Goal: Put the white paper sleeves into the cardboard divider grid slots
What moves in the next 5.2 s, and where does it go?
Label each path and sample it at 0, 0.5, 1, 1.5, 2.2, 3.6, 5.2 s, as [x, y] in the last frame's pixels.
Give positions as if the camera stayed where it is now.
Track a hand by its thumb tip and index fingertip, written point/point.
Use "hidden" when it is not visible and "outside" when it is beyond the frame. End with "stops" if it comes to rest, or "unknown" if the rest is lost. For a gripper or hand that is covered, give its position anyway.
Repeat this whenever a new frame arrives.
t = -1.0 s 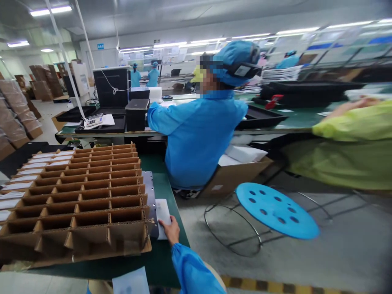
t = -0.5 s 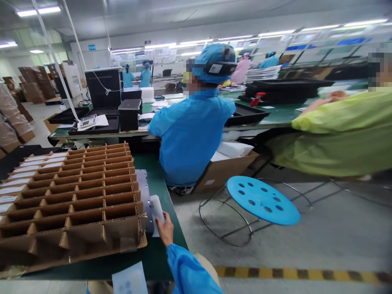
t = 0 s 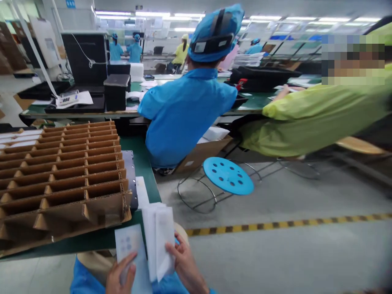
stack of white paper sleeves: [159, 241] [145, 267] [142, 271] [140, 272] [136, 241] hidden [20, 157]
right hand: [166, 242]/[168, 232] [155, 269]/[154, 253] [155, 277]/[154, 257] [146, 284]/[148, 260] [131, 247]/[135, 239] unknown

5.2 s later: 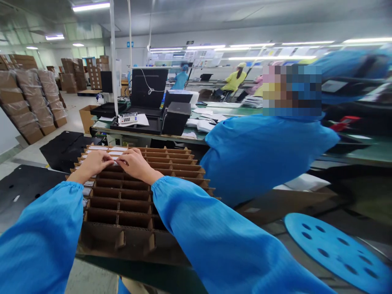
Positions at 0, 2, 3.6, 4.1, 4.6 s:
stack of white paper sleeves: hidden [242, 279] hidden hidden outside
left hand: [115, 160]/[112, 163] outside unknown
right hand: [118, 161]/[117, 164] outside/[241, 287] [247, 293]/[238, 288] [207, 233]/[210, 238] outside/[267, 287]

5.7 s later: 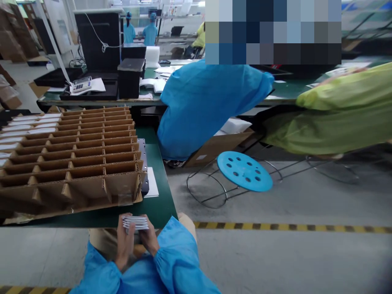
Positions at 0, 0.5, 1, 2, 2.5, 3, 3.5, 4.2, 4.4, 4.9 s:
stack of white paper sleeves: [136, 223] [138, 235] outside [7, 122] [25, 135] [29, 140] [34, 142] stops
left hand: [131, 221]/[130, 217] [140, 245]/[133, 228] unknown
right hand: [136, 225]/[135, 223] [136, 241]/[131, 236] unknown

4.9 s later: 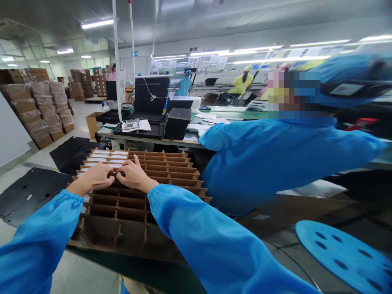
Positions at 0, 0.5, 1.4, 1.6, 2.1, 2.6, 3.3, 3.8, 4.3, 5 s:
stack of white paper sleeves: hidden hidden hidden hidden hidden [223, 235] [197, 229] [205, 235] outside outside
left hand: [112, 177]/[114, 177] [113, 175]/[113, 174] [118, 176]/[117, 173] [118, 176]/[117, 175] [120, 174]/[116, 171] [132, 171]/[119, 172] [116, 207]/[112, 187] unknown
right hand: [117, 174]/[115, 175] [114, 171]/[118, 174] [117, 171]/[118, 171] [117, 170]/[119, 173] [149, 180]/[139, 179] [270, 248]/[259, 247] [201, 232]/[203, 233] [205, 238]/[209, 238] unknown

